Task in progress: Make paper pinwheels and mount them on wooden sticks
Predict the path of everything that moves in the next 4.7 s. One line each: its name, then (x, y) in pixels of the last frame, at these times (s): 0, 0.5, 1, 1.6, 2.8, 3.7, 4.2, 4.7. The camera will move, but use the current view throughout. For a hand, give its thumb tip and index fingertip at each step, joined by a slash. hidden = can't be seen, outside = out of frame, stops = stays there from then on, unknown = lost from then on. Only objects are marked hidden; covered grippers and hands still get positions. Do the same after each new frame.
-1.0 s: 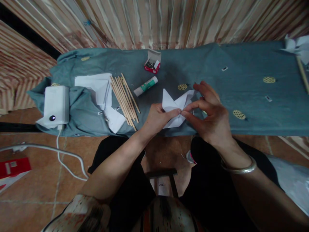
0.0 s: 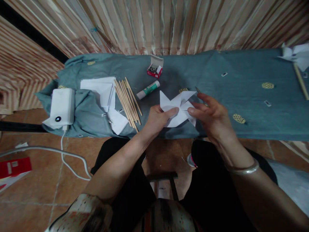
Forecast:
white paper pinwheel: (179, 108) (179, 109) (178, 110) (177, 110) (174, 107) (172, 99) (152, 97) (148, 97)
left hand: (181, 109)/(177, 110) (180, 110)/(178, 111) (180, 112)/(178, 111) (180, 111)/(177, 110) (175, 109)/(173, 109) (172, 100)/(170, 102) (153, 97)/(153, 96) (149, 96)/(150, 95)
right hand: (186, 110)/(196, 95) (178, 110)/(185, 98) (177, 108)/(183, 99) (177, 111)/(183, 100) (176, 107)/(179, 97) (186, 79)/(187, 79) (155, 69)/(152, 70) (152, 70)/(151, 73)

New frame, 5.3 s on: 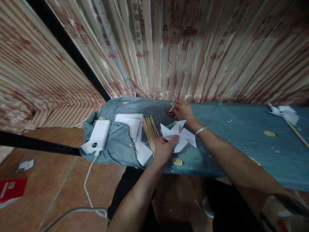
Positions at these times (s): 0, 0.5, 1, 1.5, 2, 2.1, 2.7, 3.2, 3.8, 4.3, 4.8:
white paper pinwheel: (179, 135) (181, 136) (180, 136) (181, 136) (180, 135) (178, 135) (188, 138) (193, 135) (192, 134) (201, 142) (199, 142)
left hand: (180, 137)/(178, 135) (183, 137)/(181, 136) (182, 137)/(180, 136) (182, 137)/(180, 135) (182, 136)/(179, 134) (181, 136)/(178, 134) (190, 138)/(186, 136) (196, 135)/(191, 135) (194, 136)/(191, 135) (207, 144)/(202, 143) (206, 144)/(202, 144)
right hand: (174, 110)/(172, 111) (174, 112)/(172, 114) (174, 111)/(171, 112) (173, 113)/(171, 113) (175, 110)/(173, 110) (179, 109)/(177, 109) (201, 145)/(197, 144) (201, 144)/(199, 144) (215, 140)/(214, 141) (207, 146)/(206, 147) (207, 147)/(206, 146)

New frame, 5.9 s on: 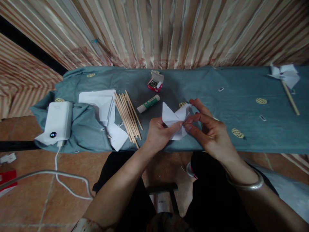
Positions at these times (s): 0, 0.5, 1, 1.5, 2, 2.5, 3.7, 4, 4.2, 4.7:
left hand: (184, 123)/(181, 124) (185, 125)/(183, 123) (186, 123)/(182, 120) (186, 124)/(181, 122) (184, 123)/(179, 122) (183, 121)/(178, 120) (180, 120)/(178, 118) (179, 120)/(176, 120) (179, 120)/(176, 120) (182, 121)/(178, 118)
right hand: (185, 125)/(185, 126) (185, 125)/(186, 126) (184, 123)/(187, 111) (183, 124)/(186, 107) (183, 122)/(187, 110) (183, 120)/(187, 109) (182, 120)/(185, 110) stops

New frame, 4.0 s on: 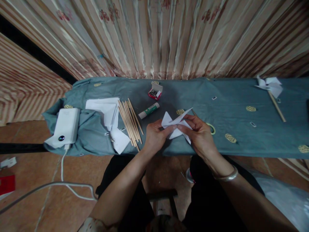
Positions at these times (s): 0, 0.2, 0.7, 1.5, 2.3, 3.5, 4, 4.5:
white paper pinwheel: (177, 125) (177, 125) (176, 125) (173, 127) (173, 128) (185, 125) (179, 152) (178, 160)
wooden stick: hidden hidden hidden hidden hidden (136, 113) (157, 140) (170, 153)
left hand: (176, 126)/(174, 125) (176, 126)/(173, 126) (179, 127)/(175, 124) (177, 129)/(173, 126) (153, 119)/(159, 122) (147, 120)/(150, 118) (167, 136)/(168, 133) (182, 147)/(182, 148)
right hand: (177, 126)/(181, 117) (177, 126)/(181, 118) (177, 126)/(181, 118) (174, 129)/(178, 121) (173, 128)/(179, 122) (186, 125)/(190, 119) (185, 156)/(188, 141) (195, 162)/(181, 152)

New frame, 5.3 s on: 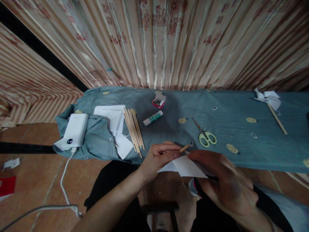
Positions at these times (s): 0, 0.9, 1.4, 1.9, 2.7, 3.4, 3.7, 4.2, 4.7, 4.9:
white paper pinwheel: (182, 167) (185, 163) (186, 164) (188, 167) (190, 166) (193, 168) (193, 168) (189, 159) (177, 161) (173, 163)
wooden stick: (173, 158) (176, 158) (178, 159) (180, 161) (180, 159) (180, 159) (181, 159) (181, 156) (176, 171) (175, 176)
left hand: (184, 154)/(185, 152) (185, 156)/(187, 155) (186, 156)/(188, 159) (186, 157)/(188, 160) (188, 157)/(191, 157) (187, 157)/(189, 157) (188, 157)/(190, 157) (184, 156)/(186, 154) (171, 167)/(170, 176) (172, 171)/(171, 174)
right hand: (200, 171)/(191, 156) (200, 169)/(191, 157) (202, 167)/(194, 157) (203, 170)/(193, 159) (203, 169)/(195, 158) (204, 175)/(197, 162) (204, 174)/(196, 161) (196, 158)/(199, 148) (179, 160)/(180, 151) (176, 160)/(174, 154)

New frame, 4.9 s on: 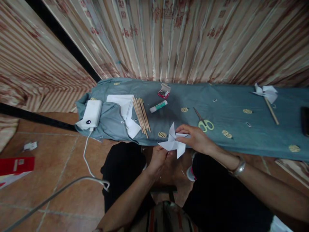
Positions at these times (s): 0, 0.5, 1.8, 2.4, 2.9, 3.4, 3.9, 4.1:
wooden stick: (175, 150) (172, 161) stops
left hand: (173, 147)/(172, 150) (177, 147)/(174, 144) stops

